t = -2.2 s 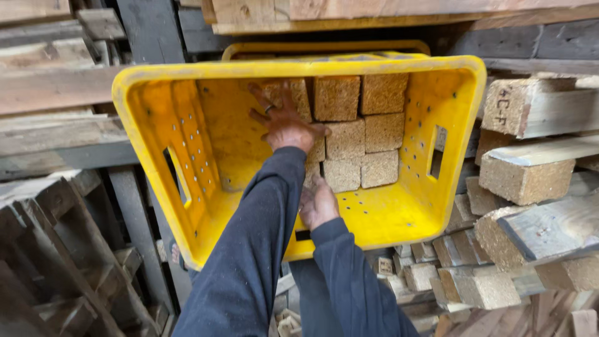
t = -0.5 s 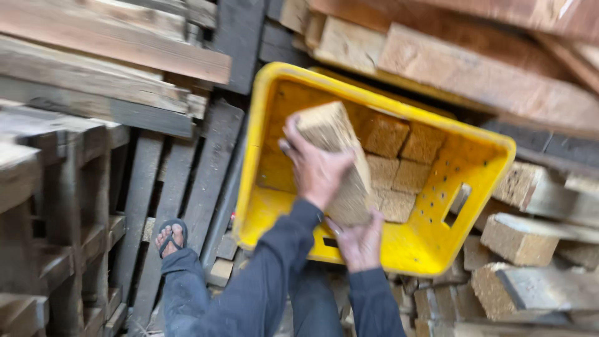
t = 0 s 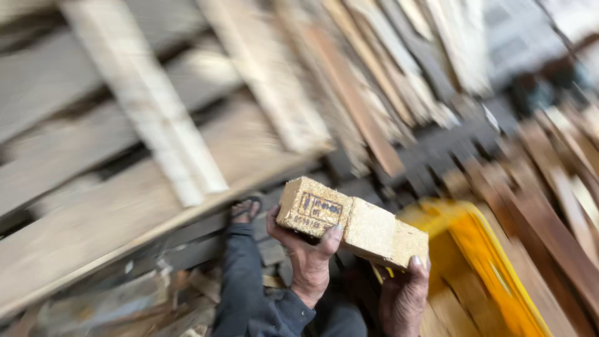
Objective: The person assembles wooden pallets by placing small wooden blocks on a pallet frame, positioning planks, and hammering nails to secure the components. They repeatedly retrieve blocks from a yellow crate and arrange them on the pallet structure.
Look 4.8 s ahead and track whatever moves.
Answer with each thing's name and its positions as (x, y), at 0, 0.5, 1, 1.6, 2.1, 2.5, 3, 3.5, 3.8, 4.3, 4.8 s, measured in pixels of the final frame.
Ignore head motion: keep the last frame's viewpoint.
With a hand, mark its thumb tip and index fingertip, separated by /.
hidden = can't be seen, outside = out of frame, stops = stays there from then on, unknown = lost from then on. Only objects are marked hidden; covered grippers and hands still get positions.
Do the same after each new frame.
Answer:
row of three chipboard blocks: (360, 227) (38, 111) outside outside outside outside outside outside stops
left hand: (335, 232)/(280, 208) outside/(10, 179) outside outside outside outside outside outside outside (168, 196)/(187, 185) (388, 309)/(398, 292)
right hand: (414, 261)/(411, 241) (75, 74)/(118, 67) outside outside outside outside outside outside outside (167, 215)/(175, 200) (428, 333)/(428, 325)

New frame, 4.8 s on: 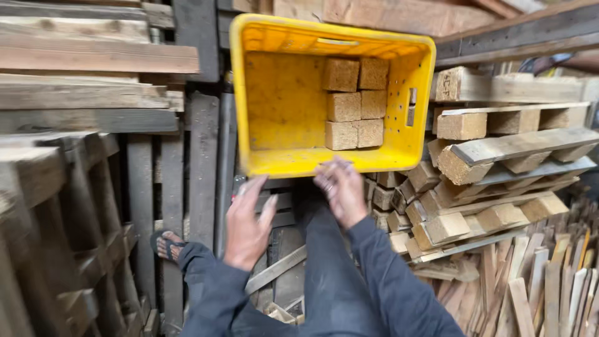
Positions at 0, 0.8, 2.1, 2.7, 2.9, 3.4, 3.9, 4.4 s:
row of three chipboard blocks: (343, 106) (339, 109) (243, 151) outside outside outside hidden hidden
left hand: (274, 198)/(264, 175) (327, 82)/(326, 77) (225, 183)/(161, 216) outside outside outside outside (281, 189)/(273, 172)
right hand: (328, 159)/(327, 149) (337, 127)/(331, 134) (315, 115)/(316, 89) outside outside outside outside (332, 147)/(335, 138)

